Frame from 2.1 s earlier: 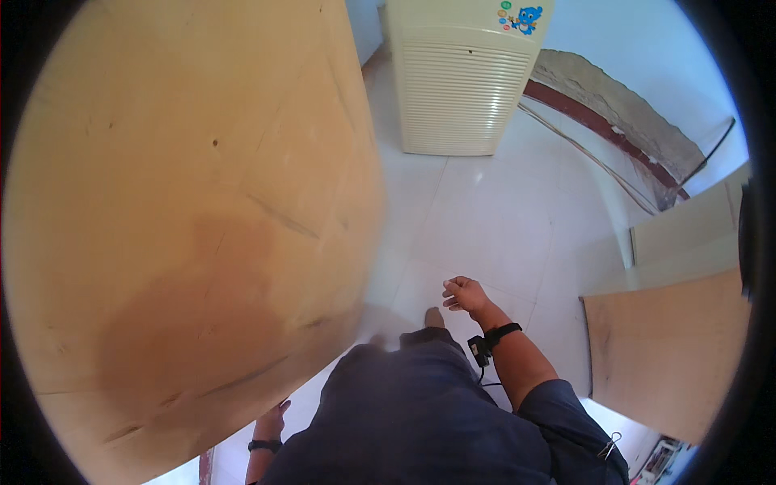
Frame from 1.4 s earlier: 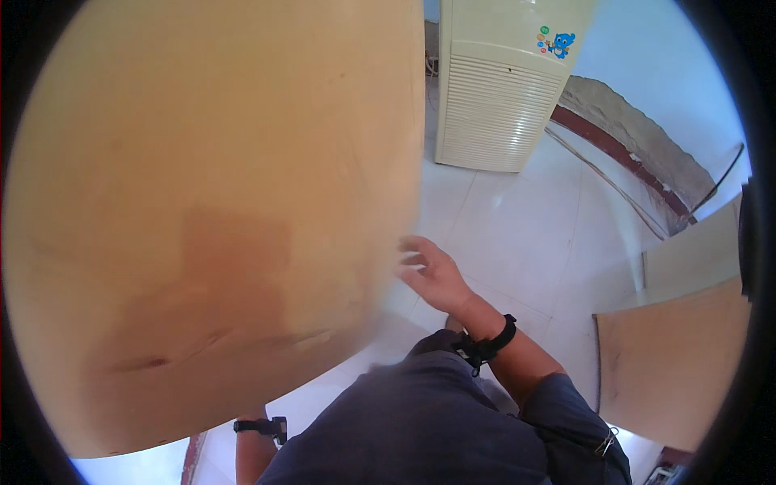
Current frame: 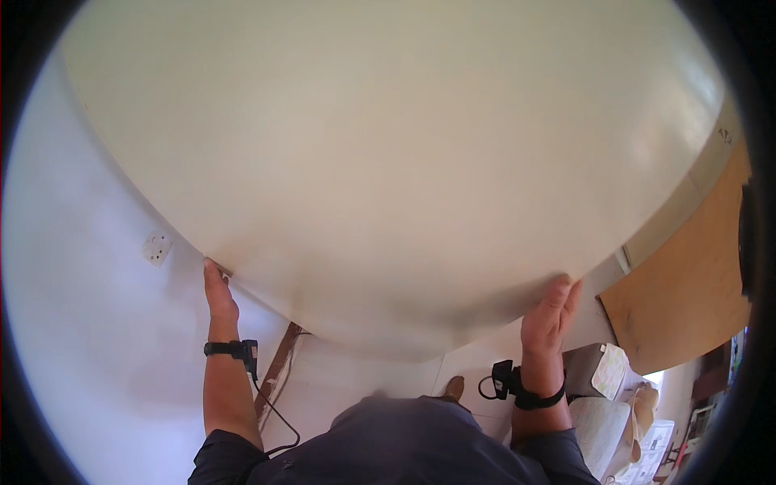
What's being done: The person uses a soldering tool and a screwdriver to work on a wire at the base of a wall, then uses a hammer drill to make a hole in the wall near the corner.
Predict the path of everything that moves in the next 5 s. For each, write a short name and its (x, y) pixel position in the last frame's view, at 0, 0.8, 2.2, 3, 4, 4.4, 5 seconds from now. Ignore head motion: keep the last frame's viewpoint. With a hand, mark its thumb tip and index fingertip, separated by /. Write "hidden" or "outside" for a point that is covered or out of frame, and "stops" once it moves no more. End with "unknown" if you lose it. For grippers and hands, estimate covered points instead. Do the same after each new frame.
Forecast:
tall cream and wood cabinet: (394, 170) (377, 165) (352, 281) stops
left hand: (205, 258)/(209, 254) (206, 266)/(220, 254) outside outside unknown
right hand: (567, 282)/(561, 251) (564, 292)/(551, 259) (401, 401)/(410, 389) (231, 468)/(237, 463) outside unknown

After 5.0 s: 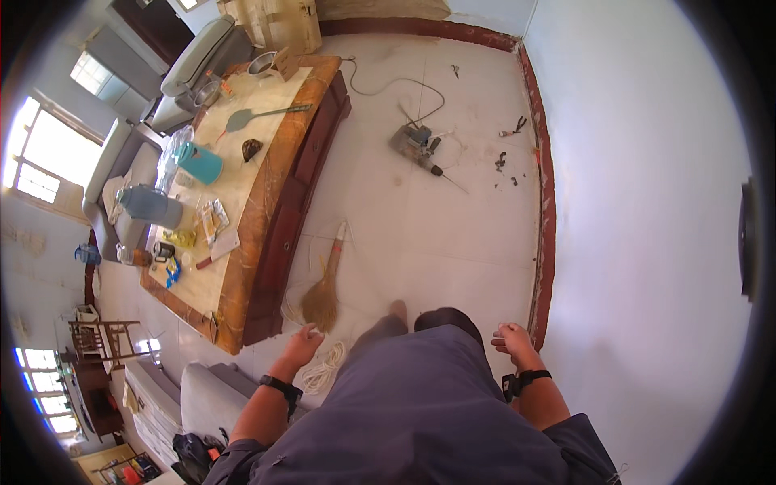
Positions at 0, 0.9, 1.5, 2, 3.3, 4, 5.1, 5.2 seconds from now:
left hand: (323, 335)/(313, 325) (314, 148)/(308, 152) (336, 66)/(337, 69) (351, 55)/(350, 59) (379, 35)/(380, 40) stops
right hand: (501, 321)/(498, 324) (468, 141)/(466, 149) (437, 125)/(437, 139) (445, 131)/(444, 143) (414, 109)/(412, 120) (423, 106)/(421, 117) stops

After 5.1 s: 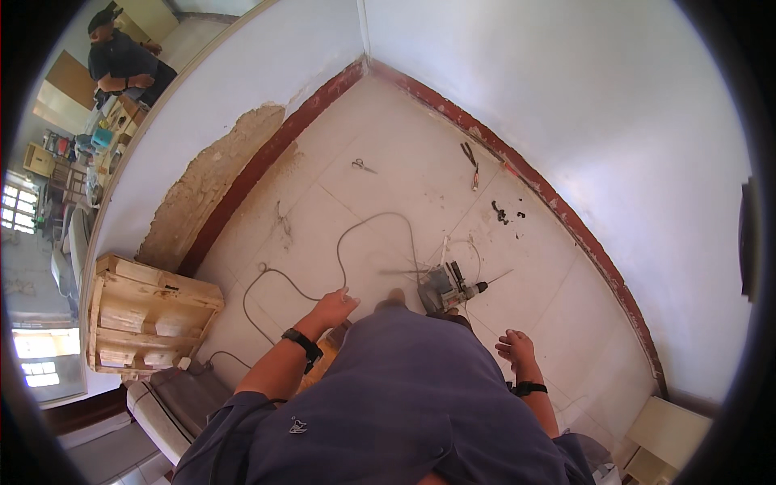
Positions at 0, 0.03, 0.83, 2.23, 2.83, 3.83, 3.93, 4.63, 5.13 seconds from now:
grey and blue hammer drill: (445, 289) (445, 289) (445, 289) (445, 289) (445, 289) (445, 289) (445, 289) (445, 286) (474, 289)
left hand: (358, 299)/(344, 286) (358, 299)/(344, 286) (359, 300)/(345, 284) (403, 290)/(387, 270) (460, 222)/(456, 211) (452, 220)/(457, 224) (453, 219)/(457, 224) (450, 224)/(455, 229) (440, 218)/(448, 221)
right hand: (510, 328)/(506, 329) (510, 329)/(506, 329) (508, 335)/(505, 335) (522, 353)/(515, 353) (485, 361)/(476, 361) (418, 306)/(406, 309) (417, 305)/(404, 309) (423, 292)/(421, 295) (456, 290)/(445, 293)

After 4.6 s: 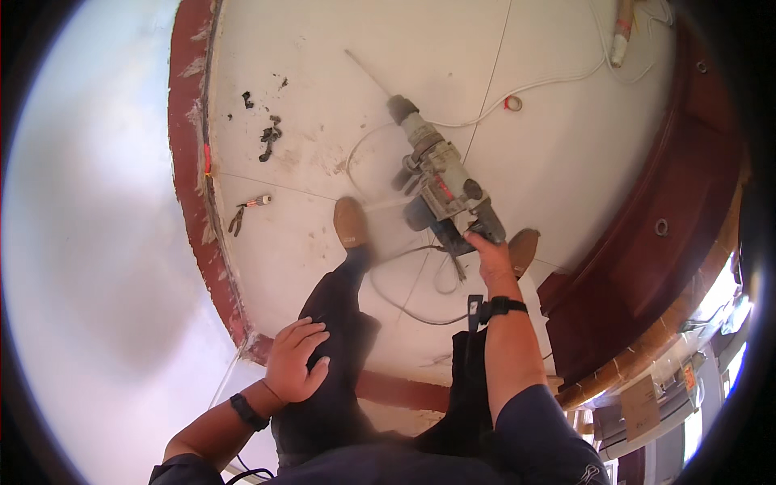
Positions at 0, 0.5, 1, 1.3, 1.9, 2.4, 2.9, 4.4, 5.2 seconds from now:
grey and blue hammer drill: (443, 188) (430, 210) (501, 375) (514, 419) (537, 483) (421, 422) (284, 372) hidden hidden
left hand: (323, 357)/(325, 335) (327, 351)/(322, 328) (370, 365)/(356, 329) (440, 384)/(448, 334) outside/(502, 478) outside outside unknown
right hand: (469, 232)/(475, 221) (446, 265)/(462, 266) (513, 387)/(540, 374) outside outside outside/(501, 467) (464, 456)/(456, 446) unknown

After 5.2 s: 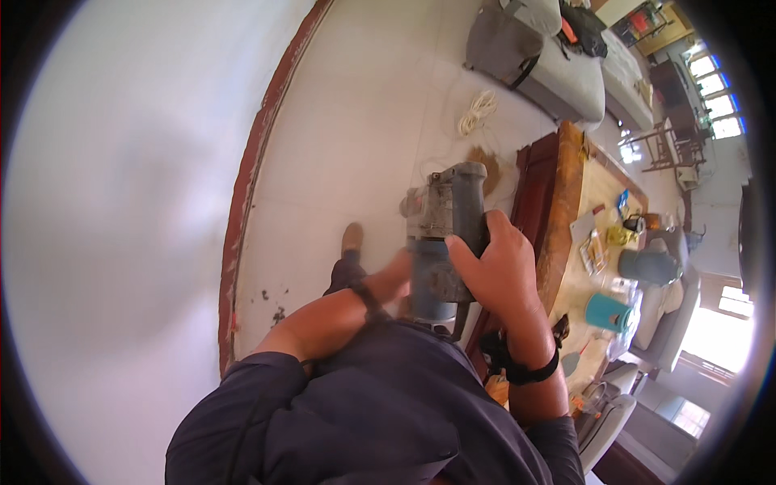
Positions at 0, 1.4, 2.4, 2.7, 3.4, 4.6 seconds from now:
grey and blue hammer drill: (443, 230) outside outside outside outside outside
black drill power cord: hidden (483, 91) outside outside hidden hidden
left hand: (439, 245)/(448, 243) outside outside outside outside outside
right hand: (456, 237)/(485, 231) outside outside outside outside outside

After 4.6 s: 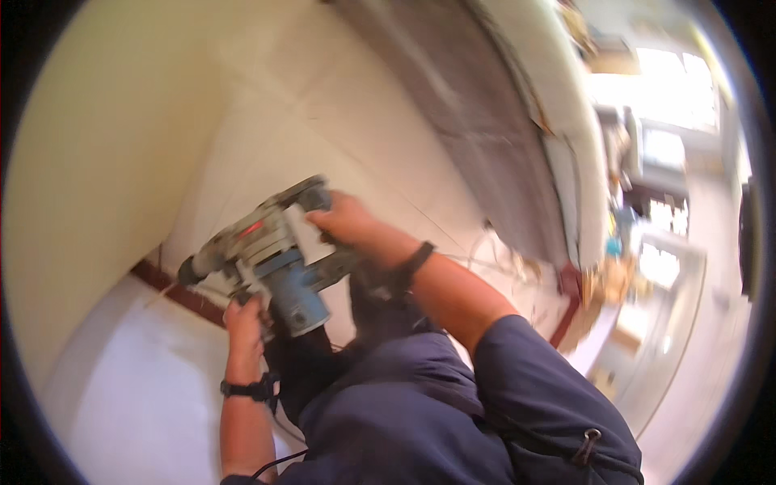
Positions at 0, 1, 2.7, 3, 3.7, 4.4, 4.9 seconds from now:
grey and blue hammer drill: (269, 252) (236, 261) (272, 262) (265, 276) (281, 257) (290, 252) (287, 242)
black drill power cord: hidden (353, 348) (439, 303) (365, 259) (382, 281) (386, 309) (417, 315)
left hand: (258, 288)/(257, 291) (194, 283)/(190, 286) (247, 300)/(243, 305) (253, 316)/(253, 322) (278, 305)/(278, 312) (288, 298)/(291, 303) (286, 284)/(292, 292)
right hand: (310, 214)/(320, 211) (373, 340)/(370, 336) (473, 301)/(472, 301) (446, 227)/(444, 224) (324, 193)/(331, 205) (309, 211)/(324, 207) (311, 201)/(323, 191)

